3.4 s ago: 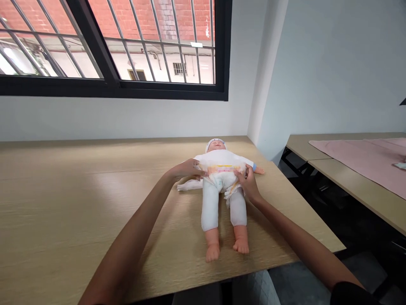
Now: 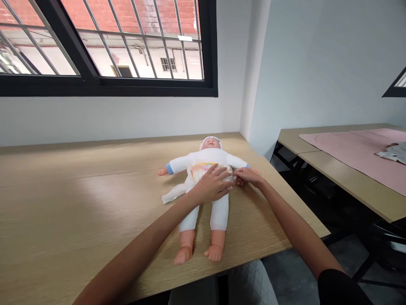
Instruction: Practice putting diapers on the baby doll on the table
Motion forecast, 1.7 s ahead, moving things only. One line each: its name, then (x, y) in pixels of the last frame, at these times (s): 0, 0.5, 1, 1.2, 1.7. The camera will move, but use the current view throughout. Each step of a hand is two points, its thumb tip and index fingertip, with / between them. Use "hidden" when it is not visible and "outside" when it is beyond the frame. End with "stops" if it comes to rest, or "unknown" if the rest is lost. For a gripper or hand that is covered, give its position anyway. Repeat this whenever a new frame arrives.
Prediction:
right hand: (231, 175)/(234, 179) (229, 168)/(232, 173) (237, 182)/(235, 177) (234, 183)/(232, 179) (238, 182)/(236, 180)

